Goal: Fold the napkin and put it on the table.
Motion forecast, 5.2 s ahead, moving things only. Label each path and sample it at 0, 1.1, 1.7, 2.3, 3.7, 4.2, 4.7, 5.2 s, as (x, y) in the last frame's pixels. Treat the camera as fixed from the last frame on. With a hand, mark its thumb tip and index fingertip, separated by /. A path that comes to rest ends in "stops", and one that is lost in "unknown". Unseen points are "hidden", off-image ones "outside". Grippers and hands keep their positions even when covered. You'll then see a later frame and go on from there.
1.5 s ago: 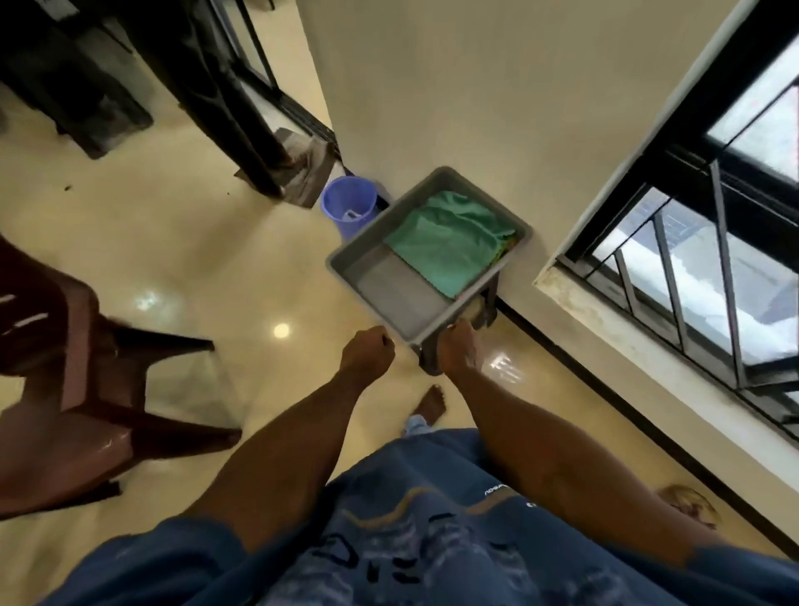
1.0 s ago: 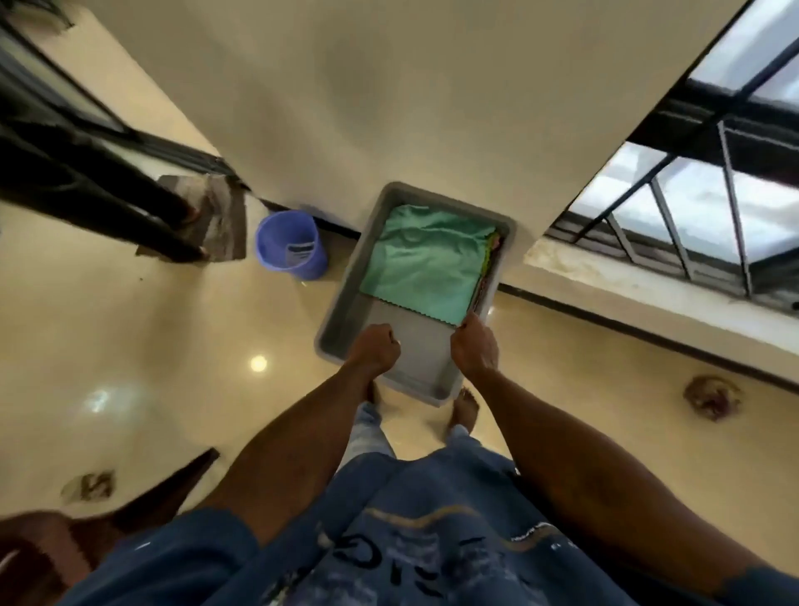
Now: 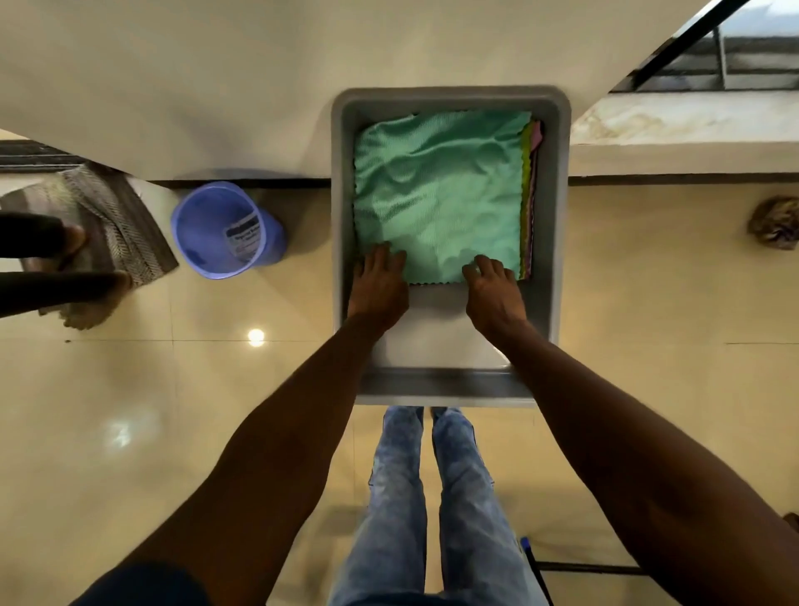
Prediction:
teal cloth napkin: (439, 196) (424, 212) (467, 200) (451, 359) (428, 269) (443, 220) (503, 187) (471, 248)
left hand: (398, 286)/(397, 254) (348, 226)/(351, 206) (264, 255)/(267, 241) (459, 353)/(465, 357) (379, 251)/(413, 247) (228, 152)/(287, 120) (563, 215)/outside (764, 211)/(762, 166)
right hand: (484, 291)/(473, 272) (508, 230)/(506, 218) (777, 195)/(776, 183) (497, 389)/(480, 393) (471, 340)/(538, 251) (694, 195)/(694, 141) (759, 168)/(717, 155) (568, 349)/(576, 290)

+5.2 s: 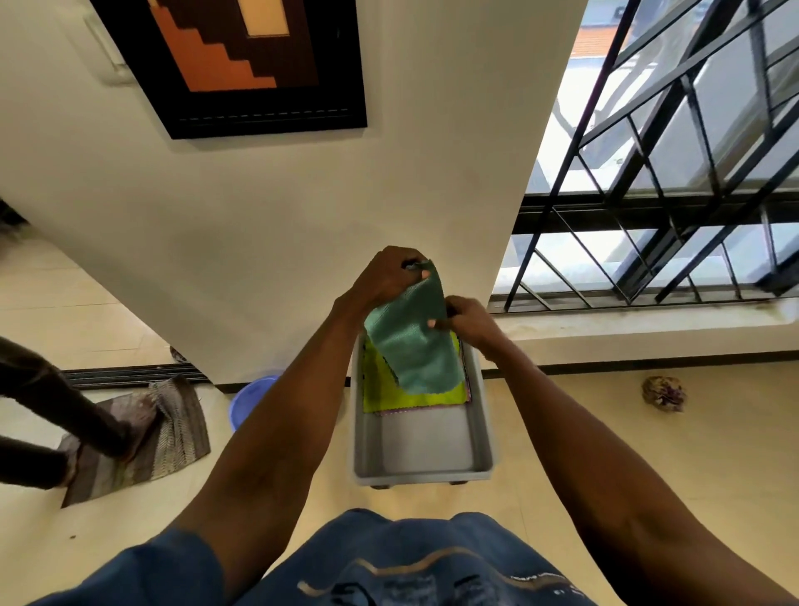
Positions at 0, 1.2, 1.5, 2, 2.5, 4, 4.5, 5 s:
teal cloth napkin: (413, 332) (372, 292) (397, 323) (417, 344) (414, 350) (420, 336) (419, 346) (448, 327)
left hand: (424, 272)/(427, 271) (385, 231)/(386, 219) (345, 276)/(368, 317) (398, 328)/(403, 322) (387, 334)/(384, 324) (383, 301)/(385, 317) (401, 341)/(401, 329) (419, 332)/(427, 321)
right hand: (430, 325)/(433, 316) (378, 288)/(381, 281) (395, 287)/(396, 282) (426, 310)/(424, 314) (434, 335)/(437, 321) (445, 303)/(436, 320) (440, 337)/(439, 335) (475, 337)/(468, 321)

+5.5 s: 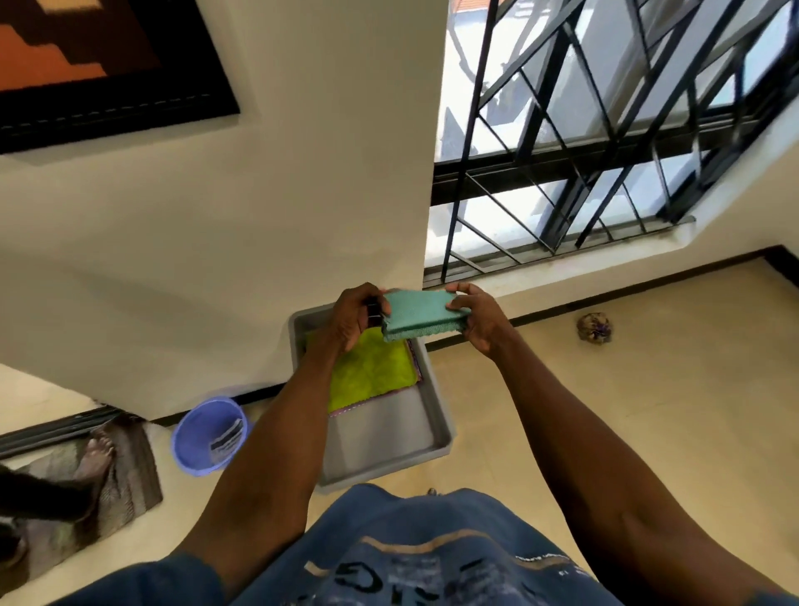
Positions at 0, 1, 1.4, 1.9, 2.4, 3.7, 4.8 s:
teal cloth napkin: (423, 314) (536, 535) outside outside hidden outside outside
left hand: (382, 292)/(389, 306) (555, 514)/(562, 516) outside outside unknown
right hand: (449, 311)/(445, 296) (546, 547)/(541, 534) outside outside unknown

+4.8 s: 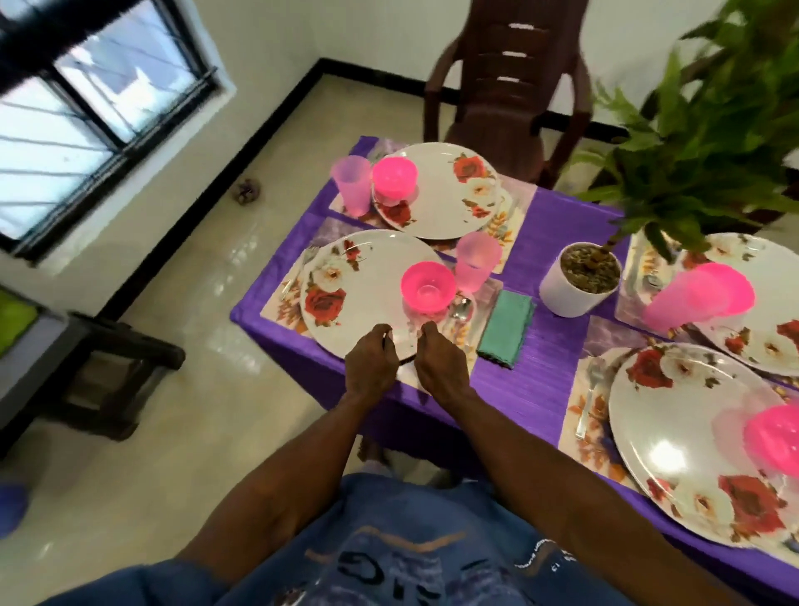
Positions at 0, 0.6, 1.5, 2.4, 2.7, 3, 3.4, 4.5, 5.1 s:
lime green cloth napkin: (12, 320) (12, 320) (12, 320) (12, 320) outside outside outside outside outside
left hand: (388, 335)/(387, 325) (176, 363)/(184, 363) outside outside outside outside outside outside outside
right hand: (425, 338)/(424, 338) (216, 347)/(221, 343) (3, 300)/(8, 301) outside outside outside outside outside outside

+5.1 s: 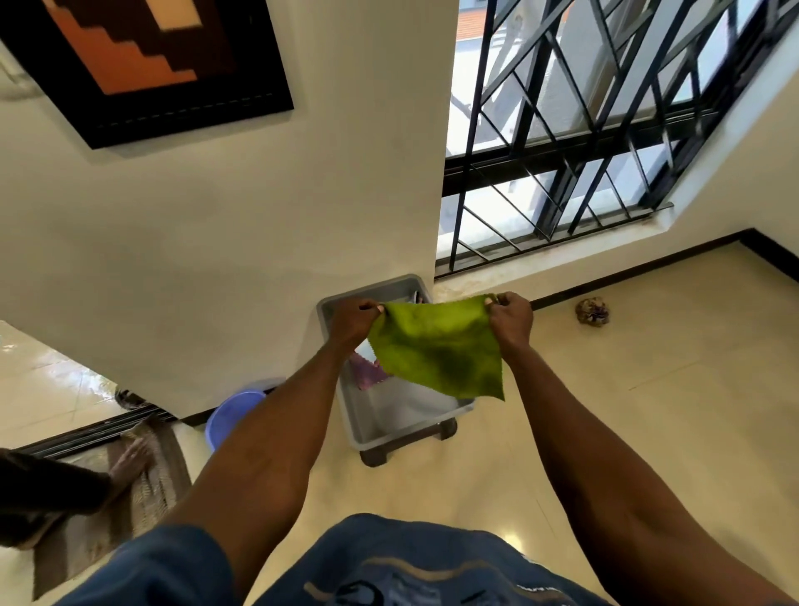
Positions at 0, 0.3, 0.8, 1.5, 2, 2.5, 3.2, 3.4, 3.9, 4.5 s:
lime green cloth napkin: (441, 344) (430, 369) (437, 383) (432, 381) (428, 401) (425, 402) (421, 387) (418, 369) (420, 332) (427, 303)
left hand: (381, 313)/(380, 320) (391, 349)/(383, 349) (400, 360)/(390, 364) (394, 368)/(382, 365) (426, 369)/(425, 366) (426, 364)/(428, 358) (421, 349)/(422, 347) (412, 330)/(415, 331) (371, 290)/(377, 289) (377, 231)/(375, 225)
right hand: (492, 303)/(487, 303) (477, 349)/(478, 348) (500, 362)/(503, 360) (484, 368)/(484, 367) (437, 374)/(434, 369) (432, 367)/(427, 358) (440, 362)/(434, 355) (431, 358)/(444, 329) (444, 297)/(449, 307) (453, 262)/(442, 251)

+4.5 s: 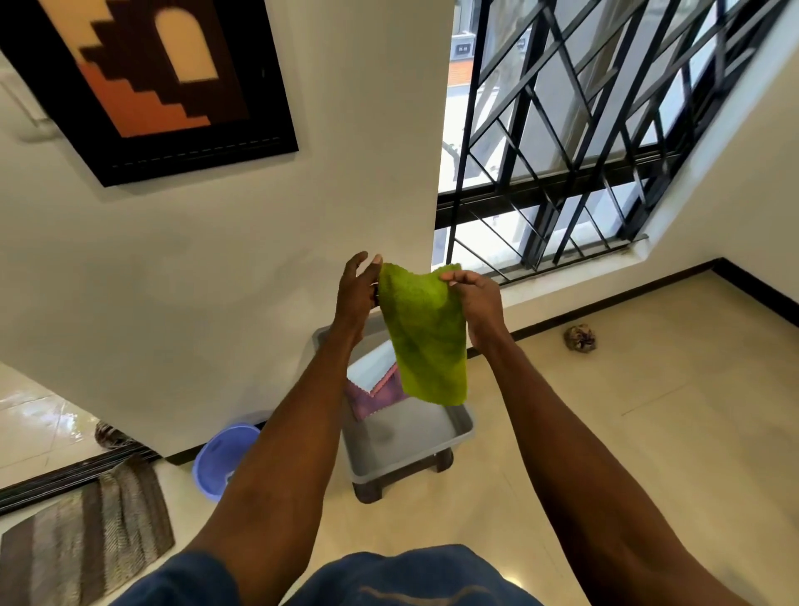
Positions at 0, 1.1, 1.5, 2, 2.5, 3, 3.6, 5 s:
lime green cloth napkin: (426, 331) (446, 330) (412, 350) (411, 361) (419, 354) (417, 342) (417, 321) (564, 366)
left hand: (380, 262)/(377, 257) (421, 291)/(437, 305) (405, 317)/(414, 321) (388, 344)/(386, 329) (389, 341)/(386, 326) (387, 330)/(384, 315) (383, 286)/(383, 292) (534, 355)/(548, 344)
right hand: (452, 291)/(442, 280) (472, 265)/(466, 254) (449, 320)/(431, 345) (435, 340)/(434, 329) (446, 342)/(451, 324) (450, 337)/(451, 323) (456, 287)/(453, 301) (600, 393)/(601, 369)

